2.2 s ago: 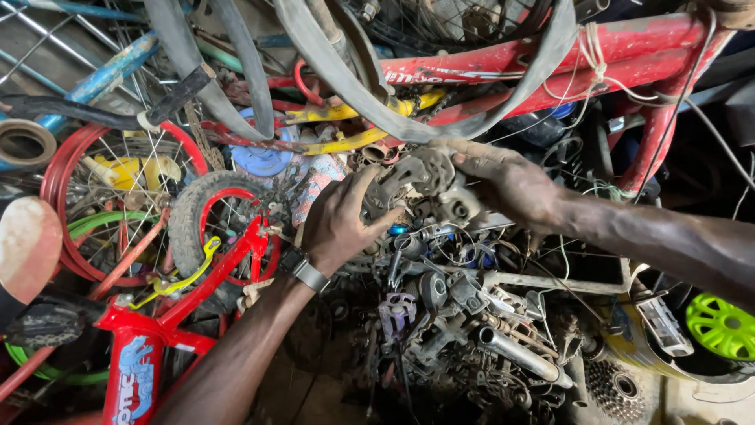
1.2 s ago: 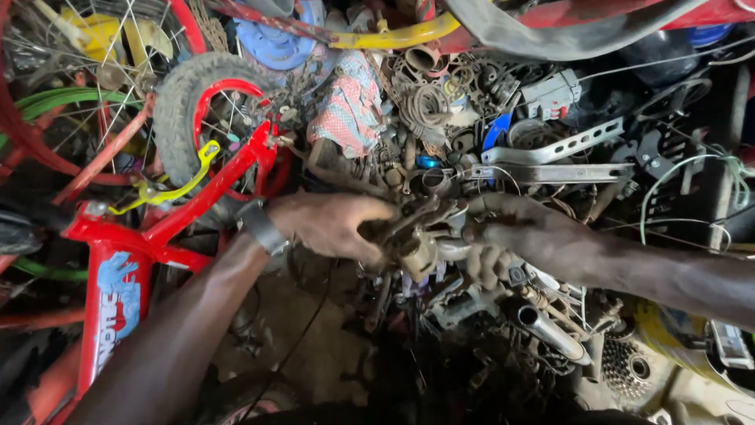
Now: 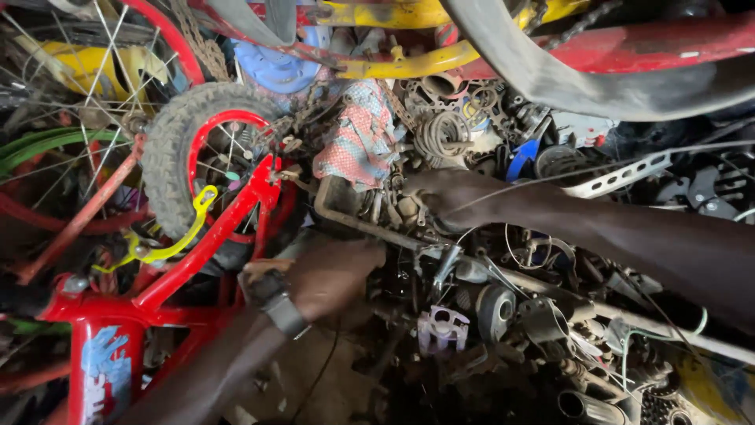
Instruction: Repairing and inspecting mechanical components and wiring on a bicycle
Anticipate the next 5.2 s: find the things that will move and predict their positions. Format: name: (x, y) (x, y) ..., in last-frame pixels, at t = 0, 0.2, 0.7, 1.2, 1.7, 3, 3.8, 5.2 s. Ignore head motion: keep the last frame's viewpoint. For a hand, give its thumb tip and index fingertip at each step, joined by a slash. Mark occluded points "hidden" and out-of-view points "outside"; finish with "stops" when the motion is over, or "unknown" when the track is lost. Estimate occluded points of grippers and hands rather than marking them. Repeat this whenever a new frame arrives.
pink and blue checkered rag: (360, 136) (360, 136) (360, 136) (360, 136) (341, 94) (334, 78) (341, 83) (340, 83)
round metal plate with spring: hidden hidden hidden hidden hidden (377, 121) (393, 101) (393, 98)
left hand: (364, 285)/(389, 263) (357, 273)/(367, 241) (366, 241)/(364, 212) (361, 214)/(356, 203) (380, 153)/(356, 116) (336, 92)/(332, 89) (342, 100)/(326, 75) (341, 96)/(329, 82)
right hand: (433, 200)/(409, 198) (406, 204)/(378, 174) (418, 210)/(416, 211) (372, 182)/(396, 198) (390, 67)/(383, 88) (428, 203)/(393, 199) (452, 163)/(427, 164) (424, 140)/(421, 142)

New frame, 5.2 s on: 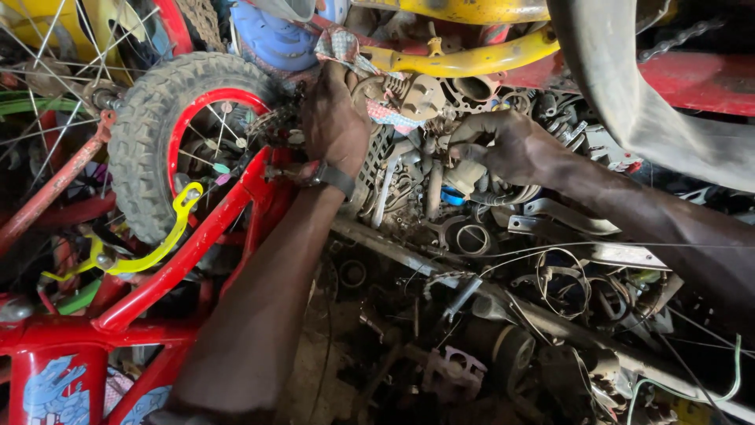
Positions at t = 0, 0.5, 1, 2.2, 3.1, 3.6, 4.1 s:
pink and blue checkered rag: (359, 71) (357, 69) (358, 67) (362, 66) hidden hidden (356, 87)
rusty metal tube: (434, 189) (434, 189) (434, 189) hidden hidden hidden (395, 206)
left hand: (358, 88)/(347, 69) (356, 85)/(348, 76) (353, 77)/(348, 70) (357, 75)/(350, 71) (482, 113)/(489, 99) (450, 91)/(449, 95) (348, 96)/(331, 76)
right hand: (453, 154)/(448, 155) (456, 171)/(454, 169) (434, 139)/(445, 142) (401, 164)/(396, 126) (513, 165)/(502, 166) (583, 109)/(587, 121) (452, 171)/(440, 170)

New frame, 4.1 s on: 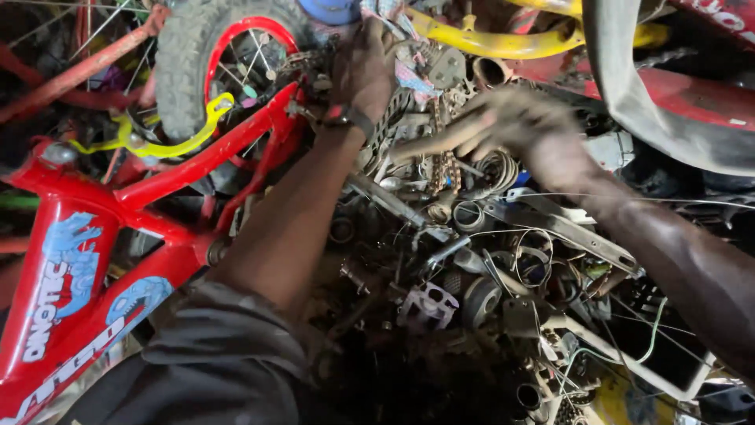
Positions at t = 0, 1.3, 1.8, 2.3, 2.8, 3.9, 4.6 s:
pink and blue checkered rag: (399, 47) (407, 68) (404, 61) (399, 51) stops
round metal plate with spring: (445, 66) (437, 56) (430, 48) (433, 54) stops
rusty bicycle chain: (444, 148) (531, 122) (409, 146) stops
rusty metal tube: (434, 142) (430, 208) stops
left hand: (392, 51)/(383, 27) (384, 46)/(379, 23) (379, 43)/(372, 20) (381, 42)/(375, 23) (381, 43)/(377, 28) (381, 44)/(374, 20) (380, 45)/(364, 13)
right hand: (488, 122)/(480, 118) (566, 132)/(542, 95) (475, 177)/(451, 162) (481, 132)/(464, 102) (511, 207)/(494, 200) (471, 170)/(448, 155) (460, 168)/(443, 154)

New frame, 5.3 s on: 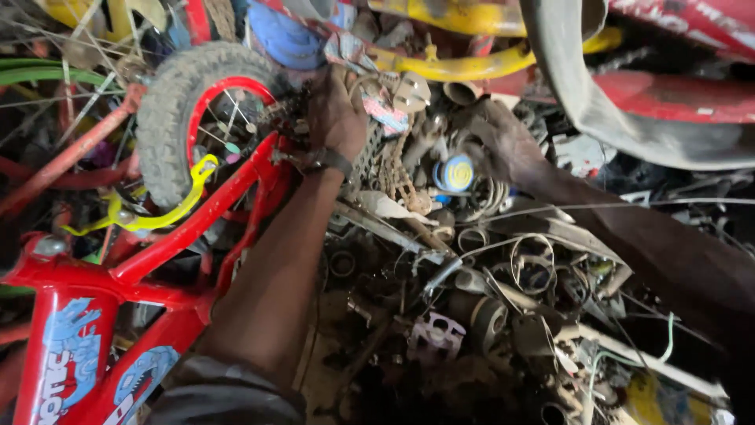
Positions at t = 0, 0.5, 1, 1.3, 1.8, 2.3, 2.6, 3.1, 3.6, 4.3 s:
pink and blue checkered rag: (368, 85) (373, 92) (385, 86) (395, 97) (437, 143) stops
rusty silver front derailleur: hidden hidden (556, 198) (586, 210) (705, 282) (734, 282) outside outside (718, 328) outside
left hand: (353, 79)/(349, 76) (356, 87)/(350, 73) (399, 131)/(364, 78) (427, 146)/(407, 129) (737, 384)/(651, 249) outside/(701, 279) outside (754, 332)/outside (691, 287)/outside outside/(706, 282)
right hand: (470, 143)/(475, 128) (509, 160)/(521, 155) (583, 176)/(570, 181) (618, 193)/(603, 202) (727, 263)/(677, 248) outside/(730, 261) outside outside outside outside

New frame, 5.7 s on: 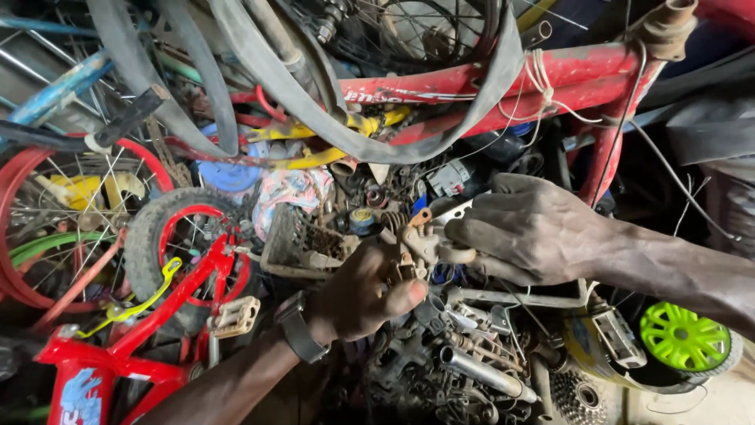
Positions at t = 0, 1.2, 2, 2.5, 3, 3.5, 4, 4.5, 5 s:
rusty silver front derailleur: (425, 240) (426, 256) (432, 258) (434, 260) (442, 251) (423, 259) (414, 224) (411, 219) (423, 219)
left hand: (432, 282)/(424, 284) (407, 240)/(406, 229) (402, 211)/(404, 215) (412, 218)/(410, 210) (415, 215)/(415, 218) (399, 194)/(408, 191) (382, 227)/(373, 135) (386, 218)/(379, 158) (384, 214)/(378, 172)
right hand: (458, 261)/(463, 243) (445, 293)/(426, 237) (447, 311)/(427, 244) (443, 302)/(439, 237) (458, 296)/(452, 239) (455, 265)/(442, 243) (454, 256)/(453, 248) (451, 241)/(458, 232) (458, 223)/(457, 210)

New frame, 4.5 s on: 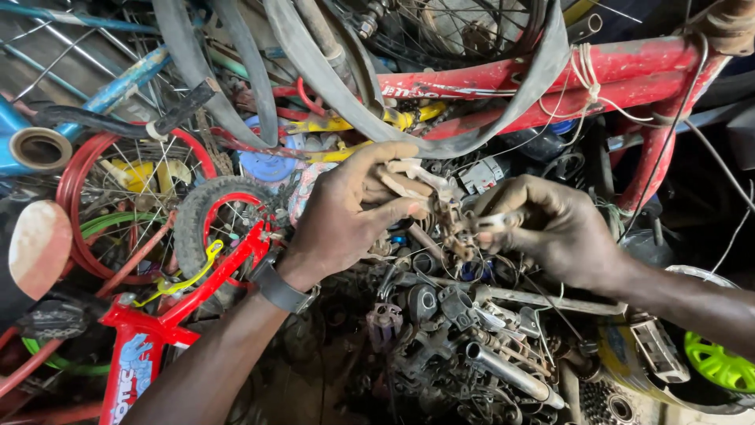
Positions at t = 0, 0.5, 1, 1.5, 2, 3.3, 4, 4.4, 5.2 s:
rusty silver front derailleur: (446, 213) (457, 213) (487, 206) (505, 204) (504, 203) (451, 194) (442, 219) (436, 222) outside
left hand: (422, 210)/(417, 152) (420, 207)/(415, 166) (420, 185)/(423, 217) (428, 191)/(453, 229) (426, 198)/(448, 223) (400, 194)/(424, 219) (389, 184)/(410, 194) (380, 171)/(400, 153) (534, 304)/(537, 312)
right hand: (485, 236)/(492, 227) (492, 219)/(492, 207) (529, 200)/(492, 193) (532, 188)/(496, 188) (534, 169)/(502, 168) (552, 158)/(465, 190) (509, 226)/(460, 200) (497, 233)/(462, 221) outside

